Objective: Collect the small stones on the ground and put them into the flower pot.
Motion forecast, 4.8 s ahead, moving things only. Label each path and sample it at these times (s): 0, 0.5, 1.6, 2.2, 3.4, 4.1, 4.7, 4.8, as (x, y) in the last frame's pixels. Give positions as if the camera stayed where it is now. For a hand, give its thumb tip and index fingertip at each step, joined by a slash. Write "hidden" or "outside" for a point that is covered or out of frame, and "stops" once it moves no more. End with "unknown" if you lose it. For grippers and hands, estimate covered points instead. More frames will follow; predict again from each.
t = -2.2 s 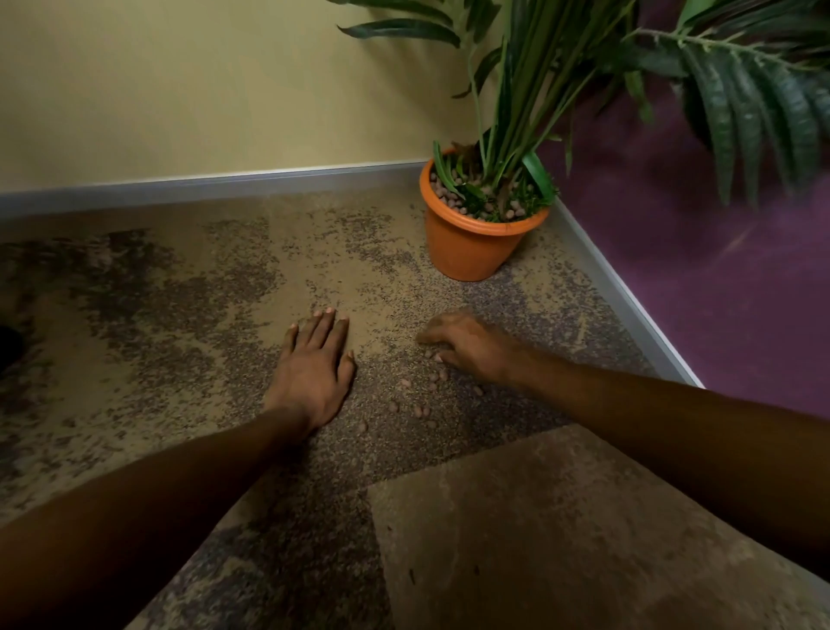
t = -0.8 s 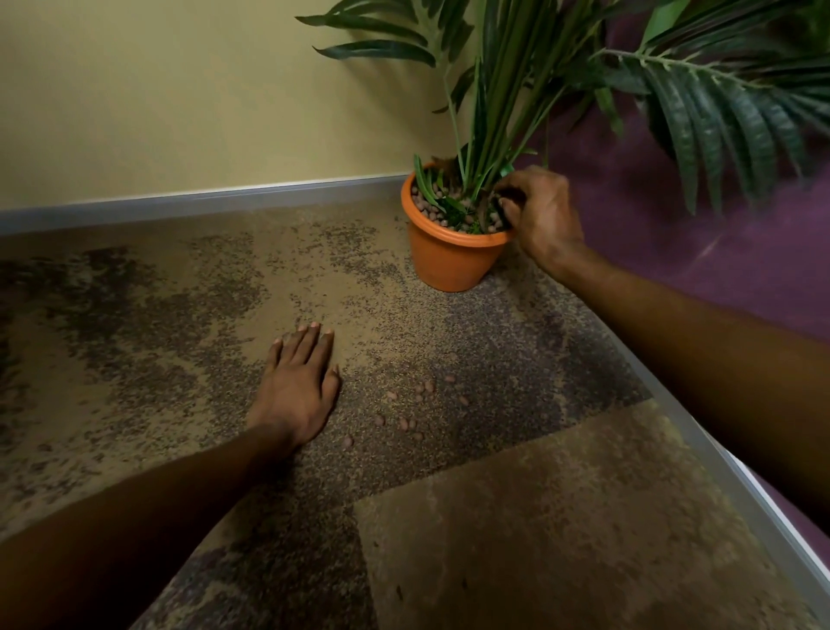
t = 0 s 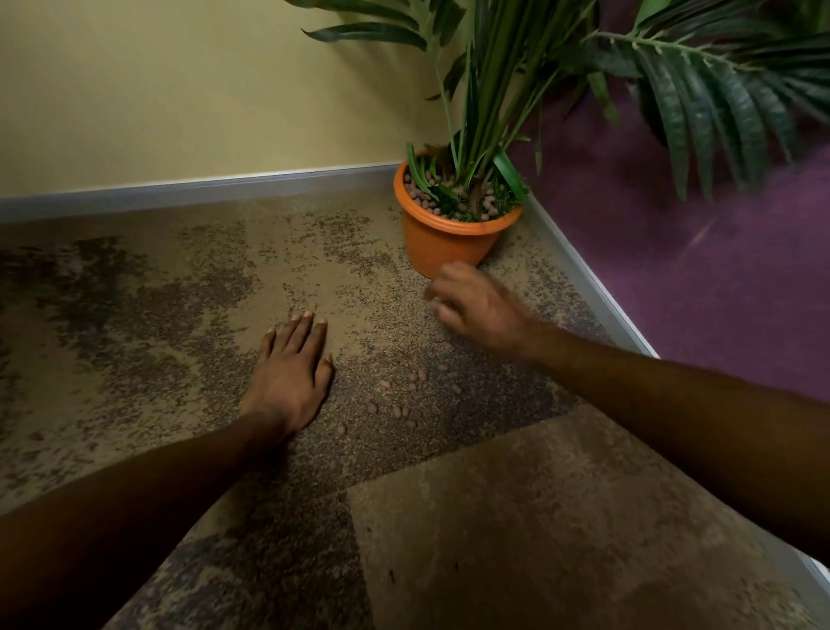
small brown stone: (421, 374) (420, 378) (466, 213) hidden hidden hidden hidden hidden
small dark brown stone: (456, 388) (456, 388) (456, 388) (456, 388) (450, 380) (495, 190) hidden hidden
right hand: (438, 306)/(434, 300) (418, 388)/(402, 375) (476, 215)/(464, 208) (472, 211)/(464, 201) (458, 386)/(452, 389) (503, 194)/(494, 190) (501, 177)/(491, 170) (503, 175)/(494, 169)

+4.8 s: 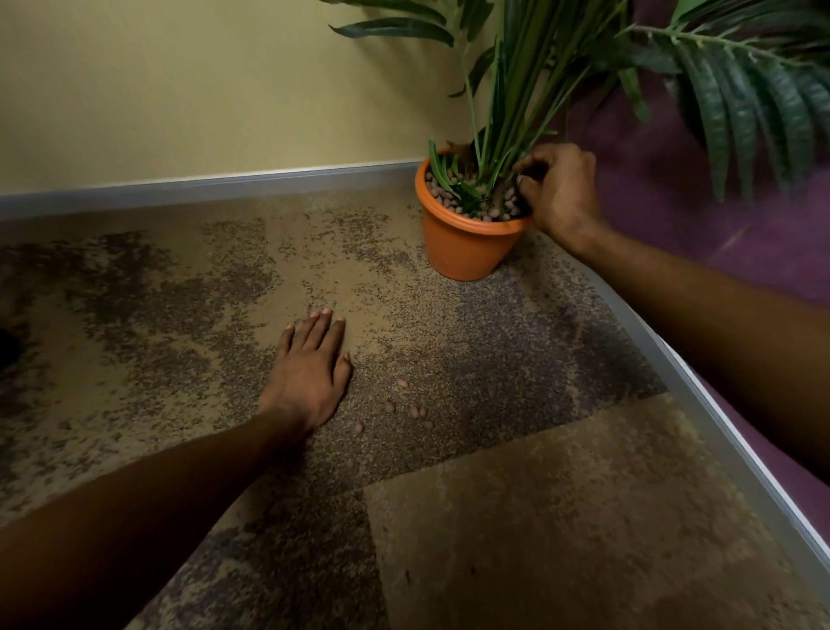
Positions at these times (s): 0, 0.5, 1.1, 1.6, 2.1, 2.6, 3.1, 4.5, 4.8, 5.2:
small tan stone: (401, 384) (401, 384) (395, 392) (389, 399) hidden hidden hidden hidden hidden hidden
small brown stone: (414, 412) (414, 412) (414, 412) (414, 412) (414, 412) (414, 412) (414, 412) (405, 402) (385, 382) (360, 359)
right hand: (528, 175)/(519, 168) (434, 330)/(427, 327) (387, 412)/(378, 406) (396, 399)/(386, 399) (418, 220)/(418, 217) (455, 169)/(456, 150) (455, 177)/(452, 160) (406, 407)/(395, 400) (407, 390)/(399, 393) (416, 364)/(398, 343)

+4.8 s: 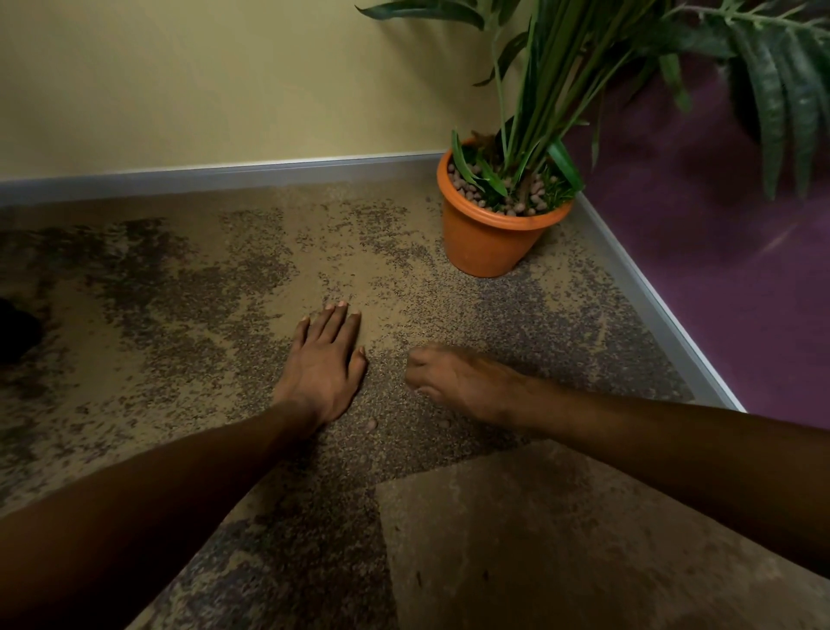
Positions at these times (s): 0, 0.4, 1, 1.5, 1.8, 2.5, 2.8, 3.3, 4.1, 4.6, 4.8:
small brown stone: (400, 379) (375, 353) (375, 353) (393, 316) hidden hidden hidden hidden hidden hidden hidden
right hand: (423, 387)/(414, 390) (432, 361)/(414, 339) (391, 354)/(371, 335) (407, 303)/(397, 308) (473, 159)/(467, 157) (485, 156)/(492, 155) (440, 238)/(433, 228) (442, 437)/(431, 419) (387, 420)/(377, 419) (482, 214)/(479, 203) (514, 190)/(509, 175)

